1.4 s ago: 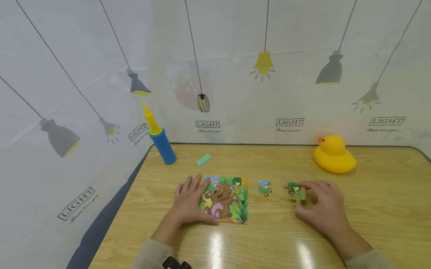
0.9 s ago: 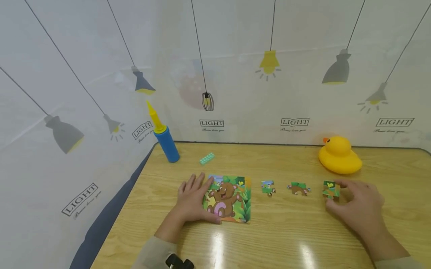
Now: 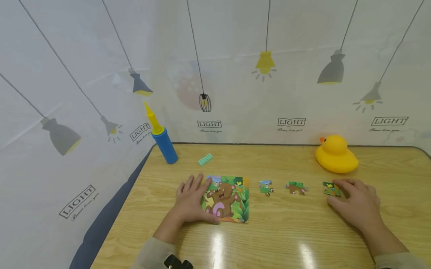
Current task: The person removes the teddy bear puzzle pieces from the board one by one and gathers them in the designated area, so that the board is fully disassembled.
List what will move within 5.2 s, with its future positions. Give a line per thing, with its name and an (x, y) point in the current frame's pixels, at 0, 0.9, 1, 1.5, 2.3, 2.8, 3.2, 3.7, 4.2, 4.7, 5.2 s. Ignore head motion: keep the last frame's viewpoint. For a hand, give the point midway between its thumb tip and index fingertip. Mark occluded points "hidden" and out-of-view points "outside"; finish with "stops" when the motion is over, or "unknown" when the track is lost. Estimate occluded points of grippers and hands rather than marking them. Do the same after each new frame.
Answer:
right hand: (325, 186) (326, 183) (327, 183) (311, 184) (266, 184) (238, 191) (231, 193) (223, 191) stops

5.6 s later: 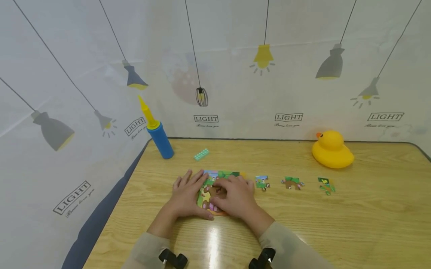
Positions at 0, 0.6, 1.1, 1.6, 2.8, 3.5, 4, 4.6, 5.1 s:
brown and yellow bear arm puzzle piece: (208, 192) (208, 191) (209, 191) (208, 195) (206, 196) (211, 195) (223, 199) (250, 201) (260, 204)
right hand: (212, 189) (212, 190) (212, 189) (210, 191) (206, 192) (211, 192) (223, 196) (248, 201) (259, 201)

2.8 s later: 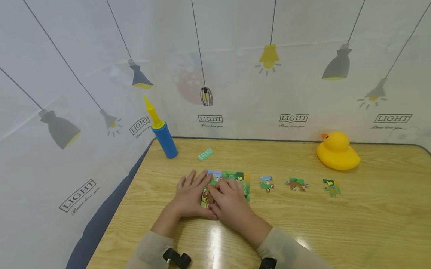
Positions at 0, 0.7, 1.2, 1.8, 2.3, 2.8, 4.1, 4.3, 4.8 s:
brown and yellow bear arm puzzle piece: (209, 196) (214, 195) (227, 200) (254, 202) (264, 205) (273, 205) stops
right hand: (209, 192) (214, 192) (227, 196) (252, 202) (263, 202) (270, 202) (269, 197) (268, 197) (252, 199)

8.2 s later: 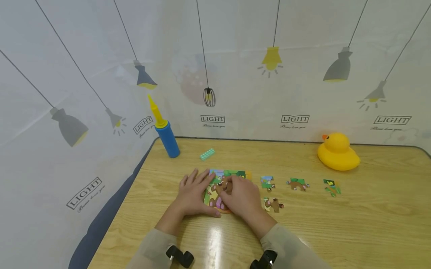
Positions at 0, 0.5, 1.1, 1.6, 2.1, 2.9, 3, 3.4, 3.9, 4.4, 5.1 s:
brown bear chest puzzle piece: (227, 188) (227, 188) (227, 187) (227, 187) (228, 186) (228, 190) (228, 190) (229, 189) (231, 191) (266, 201) (300, 210)
right hand: (222, 182) (222, 182) (222, 182) (226, 183) (228, 183) (227, 186) (227, 186) (229, 185) (234, 187) (263, 196) (297, 208)

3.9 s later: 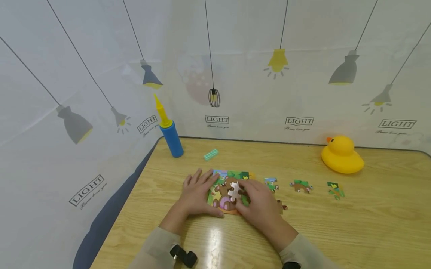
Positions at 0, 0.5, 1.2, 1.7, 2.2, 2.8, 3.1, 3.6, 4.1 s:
brown bear chest puzzle piece: (235, 191) (270, 202) (305, 212) stops
right hand: (238, 188) (267, 198) (301, 210) (304, 211) (306, 211) (288, 206) (267, 203) (249, 195) (244, 189)

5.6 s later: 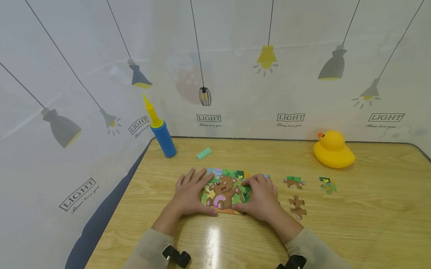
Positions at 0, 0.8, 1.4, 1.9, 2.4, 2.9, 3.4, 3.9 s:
green puzzle piece with bear paw and leaves: (241, 191) (241, 191) (242, 191) (241, 192) (241, 191) (241, 195) (253, 206) (267, 208)
right hand: (236, 192) (237, 191) (238, 190) (237, 188) (239, 187) (239, 193) (252, 203) (266, 206)

